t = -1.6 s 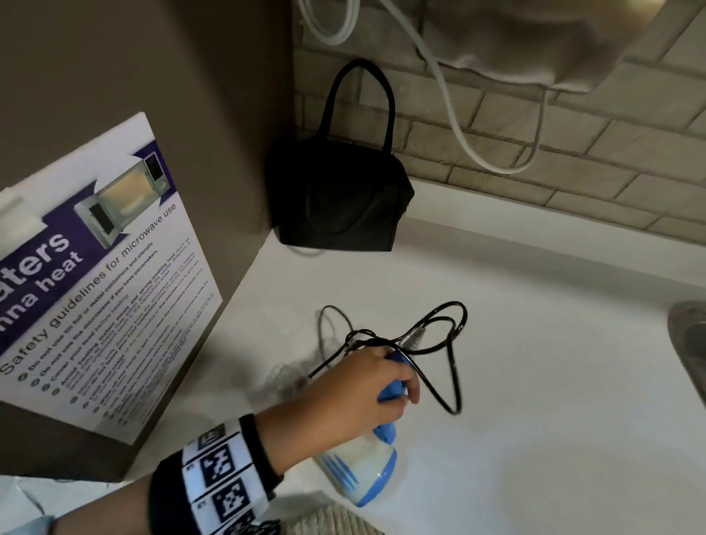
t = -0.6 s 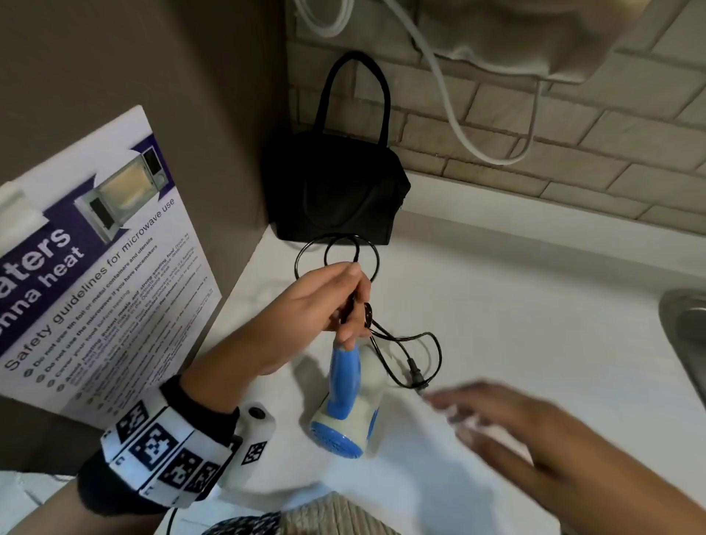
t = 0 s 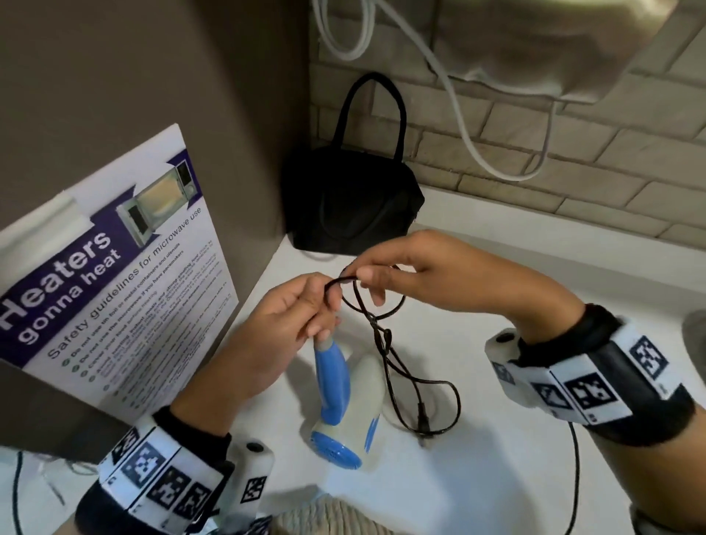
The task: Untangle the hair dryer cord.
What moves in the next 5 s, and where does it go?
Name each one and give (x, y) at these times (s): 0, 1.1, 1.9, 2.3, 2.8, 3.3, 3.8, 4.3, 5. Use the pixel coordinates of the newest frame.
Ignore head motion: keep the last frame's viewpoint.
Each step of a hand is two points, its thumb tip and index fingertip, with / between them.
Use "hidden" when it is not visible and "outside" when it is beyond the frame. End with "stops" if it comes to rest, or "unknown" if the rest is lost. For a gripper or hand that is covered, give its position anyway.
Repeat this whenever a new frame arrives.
blue and white hair dryer with black cord: (353, 408) (353, 433) (356, 449) (341, 435) (350, 441) (353, 440) (349, 448) (349, 452) (356, 425)
left hand: (321, 282)/(337, 312) (298, 277)/(324, 293) (268, 312)/(267, 317) (240, 310)/(233, 312) (239, 322)/(234, 326) (281, 338)/(258, 326) (362, 330)/(382, 325) (333, 283)/(355, 294) (311, 266)/(325, 282)
right hand: (358, 271)/(344, 280) (421, 291)/(407, 293) (391, 285)/(400, 313) (412, 303)/(419, 324) (426, 323)/(427, 340) (413, 315)/(396, 326) (383, 307)/(381, 308) (390, 301)/(356, 342) (414, 301)/(398, 297)

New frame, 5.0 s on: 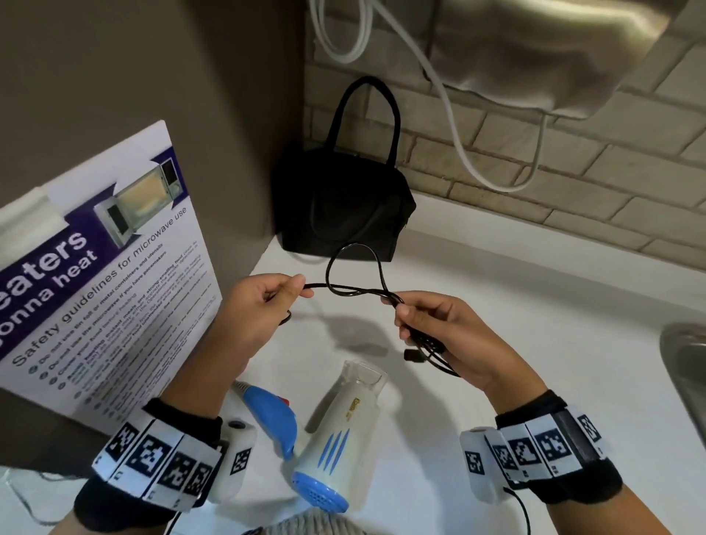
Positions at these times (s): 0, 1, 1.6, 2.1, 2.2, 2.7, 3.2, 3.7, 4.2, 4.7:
left hand: (299, 272)/(313, 288) (230, 240)/(255, 262) (332, 257)/(337, 292) (262, 225)/(290, 265) (244, 216)/(273, 261) (238, 297)/(253, 313) (370, 337)/(351, 358) (328, 312)/(339, 330) (337, 286)/(343, 311) (345, 267)/(344, 304)
right hand: (403, 310)/(386, 305) (437, 312)/(427, 325) (344, 277)/(337, 308) (388, 331)/(382, 342) (397, 338)/(387, 343) (431, 327)/(418, 337) (416, 339)/(405, 337) (418, 305)/(393, 298) (354, 303)/(338, 314) (354, 289)/(337, 307)

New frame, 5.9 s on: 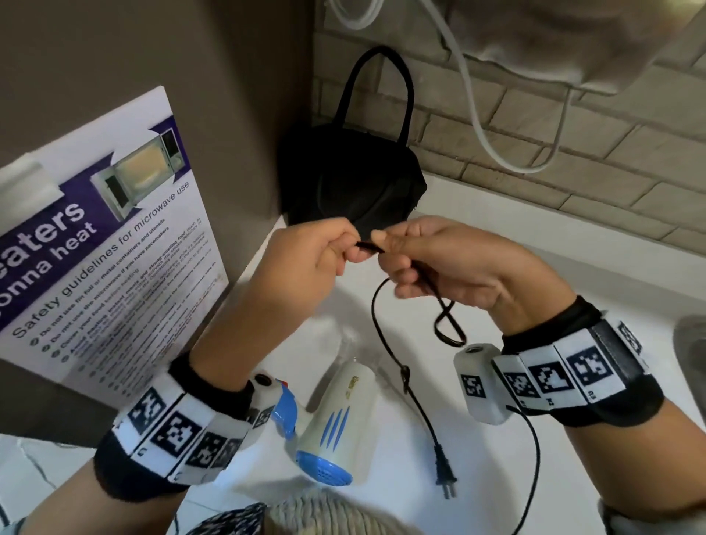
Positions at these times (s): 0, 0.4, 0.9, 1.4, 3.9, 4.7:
left hand: (338, 234)/(351, 256) (302, 228)/(318, 254) (296, 225)/(319, 247) (225, 199)/(242, 208) (188, 200)/(169, 218) (415, 318)/(412, 270)
right hand: (371, 239)/(358, 263) (372, 268)/(367, 293) (387, 243)/(379, 269) (405, 280)/(389, 309) (425, 308)/(425, 320) (411, 295)/(411, 323)

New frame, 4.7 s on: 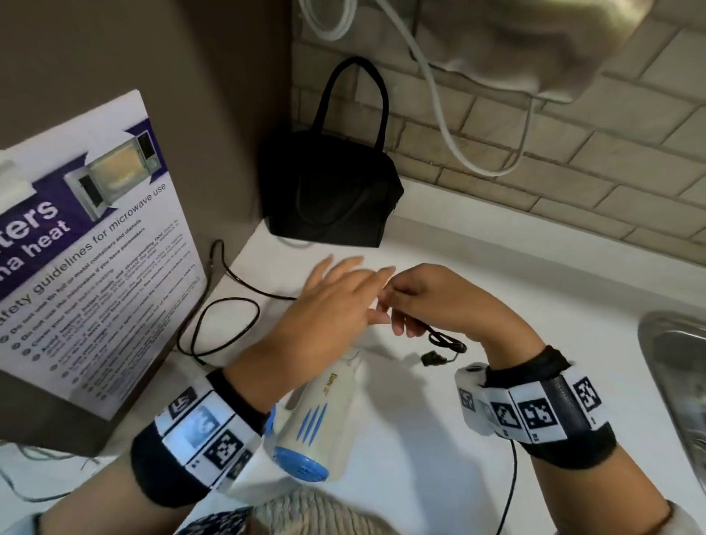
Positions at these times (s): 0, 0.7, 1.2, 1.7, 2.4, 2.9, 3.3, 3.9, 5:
left hand: (389, 313)/(387, 268) (309, 292)/(351, 286) (299, 268)/(317, 284) (324, 280)/(327, 266) (300, 278)/(311, 266) (320, 290)/(326, 264) (336, 298)/(351, 271) (343, 302)/(362, 279) (337, 277)/(341, 290)
right hand: (384, 291)/(385, 318) (380, 293)/(380, 323) (388, 335)/(370, 326) (382, 333)/(362, 329) (396, 330)/(381, 315) (365, 316)/(354, 290) (364, 312)/(374, 291) (365, 313)/(370, 276) (411, 310)/(389, 271)

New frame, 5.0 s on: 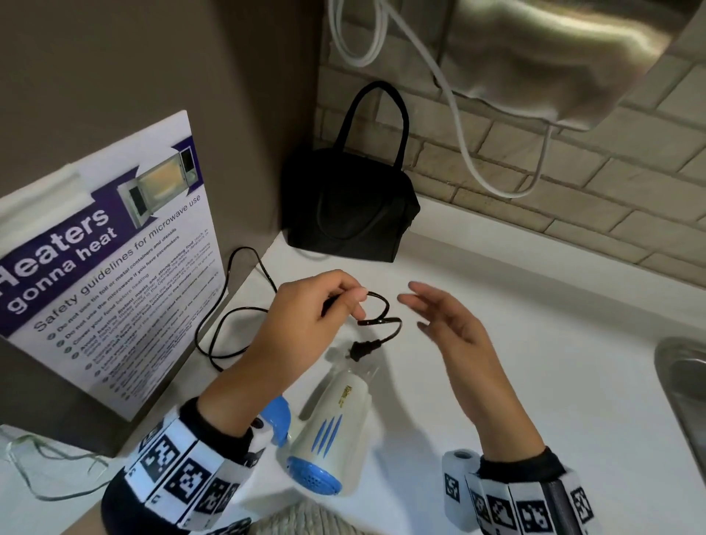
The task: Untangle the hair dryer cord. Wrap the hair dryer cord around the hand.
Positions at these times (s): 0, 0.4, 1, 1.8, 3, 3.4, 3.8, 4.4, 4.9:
blue and white hair dryer with black cord: (330, 428) (330, 427) (331, 427) (330, 424) (333, 427) (332, 430) (332, 439) (341, 444) (322, 438)
left hand: (360, 291)/(363, 303) (361, 271)/(369, 288) (295, 197)/(317, 227) (317, 273)/(337, 283) (339, 321)/(356, 323) (236, 355)/(215, 366) (246, 355)/(231, 361) (312, 249)/(332, 268) (376, 261)/(381, 295)
right hand: (430, 326)/(410, 287) (382, 279)/(375, 308) (444, 329)/(425, 334) (479, 334)/(468, 336) (443, 364)/(454, 350) (387, 349)/(392, 328) (326, 359)/(325, 336) (368, 300)/(356, 274) (382, 227)/(327, 240)

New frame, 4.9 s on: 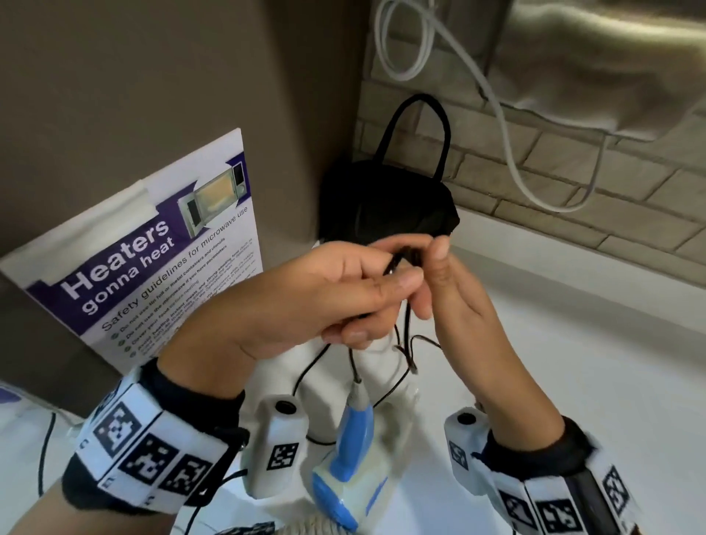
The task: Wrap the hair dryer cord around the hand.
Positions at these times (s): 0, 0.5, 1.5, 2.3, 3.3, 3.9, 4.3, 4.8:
blue and white hair dryer with black cord: (362, 458) (342, 411) (328, 399) (338, 405) (330, 395) (338, 401) (331, 392) (330, 395)
left hand: (423, 279)/(427, 315) (353, 261)/(354, 142) (338, 186)/(376, 199) (390, 251)/(429, 266) (370, 237)/(377, 209) (395, 257)/(426, 244) (352, 216)/(367, 185) (378, 230)/(396, 233)
right hand: (428, 244)/(370, 254) (421, 322)/(397, 323) (445, 332)/(430, 331) (352, 225)/(355, 244) (439, 249)/(450, 262) (390, 214)/(391, 208) (357, 305)/(362, 311) (417, 240)/(399, 245)

